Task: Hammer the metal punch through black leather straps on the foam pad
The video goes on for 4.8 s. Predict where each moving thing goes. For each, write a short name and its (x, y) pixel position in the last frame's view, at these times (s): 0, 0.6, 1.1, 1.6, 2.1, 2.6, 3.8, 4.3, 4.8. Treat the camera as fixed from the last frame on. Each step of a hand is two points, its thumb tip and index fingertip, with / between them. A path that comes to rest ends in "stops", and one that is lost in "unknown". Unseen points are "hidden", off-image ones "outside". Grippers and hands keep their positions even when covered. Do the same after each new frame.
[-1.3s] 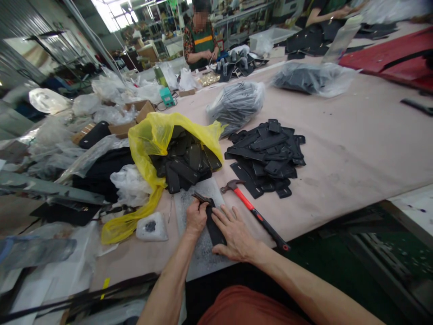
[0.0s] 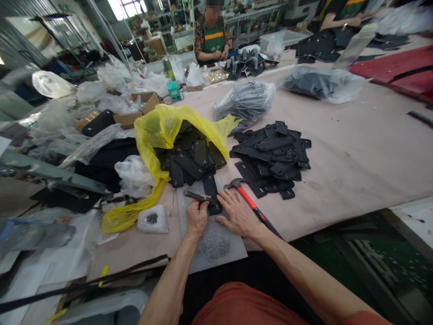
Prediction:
red-handled claw hammer: (254, 209) (254, 209) (254, 209) (257, 215) (256, 197) (261, 178) (248, 204) stops
metal punch: (197, 196) (201, 199) (210, 201) (214, 198) (213, 197) (214, 198) (200, 192) (190, 204) (191, 206)
black leather strap: (212, 194) (211, 192) (211, 192) (211, 192) (211, 192) (211, 192) (211, 192) (211, 194) (228, 196)
left hand: (206, 201)/(209, 198) (211, 203)/(213, 200) (213, 206)/(217, 202) (214, 207)/(216, 205) (214, 207)/(216, 206) (214, 207)/(216, 206) (207, 198)/(209, 198) (196, 207)/(200, 204) (195, 209)/(199, 205)
right hand: (216, 217)/(216, 196) (222, 213)/(218, 198) (225, 212)/(221, 198) (252, 216)/(255, 217) (270, 197)/(275, 206) (263, 195)/(272, 203) (221, 210)/(216, 199) (213, 205)/(217, 190) (237, 196)/(234, 192)

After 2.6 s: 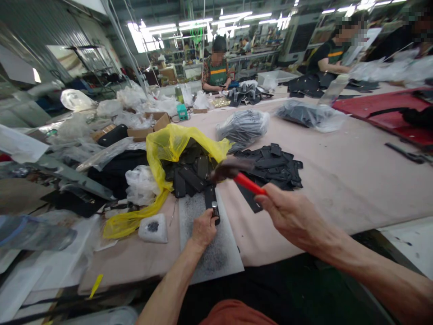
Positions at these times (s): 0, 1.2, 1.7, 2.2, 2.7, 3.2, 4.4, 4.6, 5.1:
red-handled claw hammer: (256, 189) (246, 216) stops
metal punch: (214, 209) (201, 202) (191, 212) (192, 214) (193, 214) (193, 213) (194, 216) (193, 214) (191, 211)
black leather strap: (212, 204) (211, 203) (212, 205) (227, 207) (237, 170) hidden hidden hidden hidden
black leather strap: hidden hidden hidden hidden hidden (199, 187) (221, 224) (221, 232) (217, 230)
left hand: (214, 217)/(216, 216) (208, 208)/(209, 208) (198, 215)/(200, 213) (196, 217)/(200, 214) (196, 218)/(199, 214) (195, 218)/(199, 214) (199, 218)/(202, 214) (199, 217)/(202, 214) (200, 213)/(203, 211)
right hand: (257, 202)/(264, 210) (220, 221)/(216, 209) (213, 215)/(217, 200) (235, 208)/(232, 204) (219, 177)/(221, 172) (208, 188)/(208, 190) (231, 230)/(228, 223) (230, 245)/(230, 237) (213, 238)/(215, 216)

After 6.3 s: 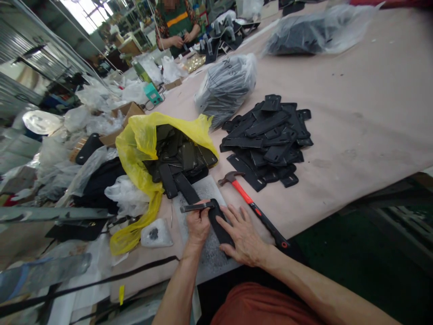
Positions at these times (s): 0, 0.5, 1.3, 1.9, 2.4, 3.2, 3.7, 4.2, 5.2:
red-handled claw hammer: (251, 202) (247, 197) (229, 204) (242, 201) (248, 199) (246, 206) stops
metal punch: (196, 207) (202, 203) (207, 200) (208, 199) (205, 204) (186, 199) (192, 204) stops
left hand: (206, 206)/(209, 203) (208, 206)/(211, 202) (209, 208)/(211, 206) (209, 207)/(211, 207) (207, 208)/(210, 204) (196, 202)/(200, 201) (199, 209)/(204, 205) stops

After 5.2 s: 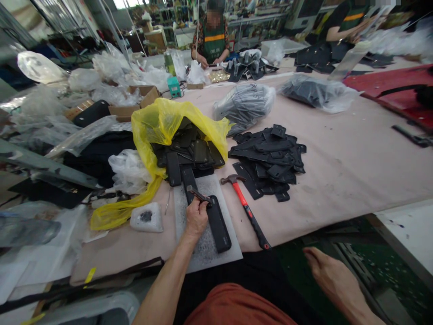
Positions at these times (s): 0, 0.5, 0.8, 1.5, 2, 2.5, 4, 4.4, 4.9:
metal punch: (200, 196) (186, 202) (183, 203) (178, 208) (178, 207) (179, 207) (199, 196) (203, 196) (197, 196)
black leather strap: (218, 225) (215, 217) (240, 199) (266, 152) stops
black leather strap: (189, 182) (189, 182) (189, 182) (186, 191) (189, 195) (207, 199) (215, 226) stops
left hand: (204, 202)/(208, 199) (196, 205)/(198, 201) (191, 205)/(194, 203) (187, 209)/(190, 204) (187, 208)/(190, 203) (187, 208)/(189, 204) (206, 200)/(209, 198) stops
right hand: (297, 248)/(294, 248) (215, 225)/(222, 204) (245, 199)/(245, 191) (188, 196)/(182, 193) (198, 195)/(190, 187) (208, 195)/(205, 187) (219, 220)/(216, 208) stops

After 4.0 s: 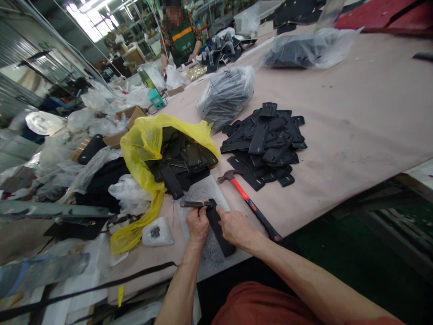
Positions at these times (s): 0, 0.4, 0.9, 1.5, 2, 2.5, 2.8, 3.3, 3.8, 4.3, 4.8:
red-handled claw hammer: (248, 200) (248, 200) (248, 200) (248, 200) (248, 200) (252, 204) (294, 134) (244, 202) (256, 184) (248, 197) (248, 197)
metal punch: (196, 204) (200, 203) (194, 204) (196, 204) (204, 203) (207, 202) (207, 201) (209, 202) (205, 201) (204, 203) (187, 204)
right hand: (221, 223)/(217, 210) (221, 223)/(217, 211) (221, 223)/(217, 211) (221, 223)/(217, 209) (227, 219)/(226, 210) (247, 209)/(250, 211) (258, 188)/(259, 188) (247, 215)/(264, 218) (260, 205)/(272, 211) (226, 228)/(218, 209) (221, 238)/(213, 218)

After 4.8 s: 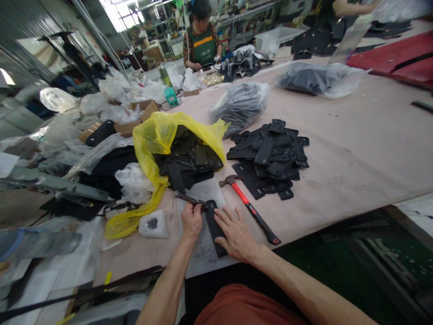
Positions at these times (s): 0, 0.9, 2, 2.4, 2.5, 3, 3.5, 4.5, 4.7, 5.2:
red-handled claw hammer: (248, 204) (248, 204) (248, 204) (248, 204) (248, 204) (248, 204) (248, 204) (248, 204) (247, 203) (308, 150)
metal punch: (190, 200) (194, 202) (193, 203) (190, 211) (188, 213) (194, 209) (196, 206) (206, 206) (207, 204) (208, 201)
black leather strap: (216, 228) (216, 228) (217, 228) (213, 219) (213, 219) (206, 197) stops
left hand: (199, 203)/(201, 202) (200, 208)/(203, 205) (202, 207)/(204, 204) (200, 212)/(203, 208) (199, 213)/(201, 209) (202, 211)/(206, 208) (205, 209)/(207, 206) (209, 209)/(212, 205) stops
right hand: (218, 237)/(213, 217) (224, 219)/(223, 221) (220, 242)/(213, 224) (216, 211)/(206, 201) (217, 217)/(209, 204) (211, 215)/(209, 199) (218, 215)/(212, 201) (246, 207)/(245, 199) (245, 210)/(246, 206) (273, 178)/(270, 184)

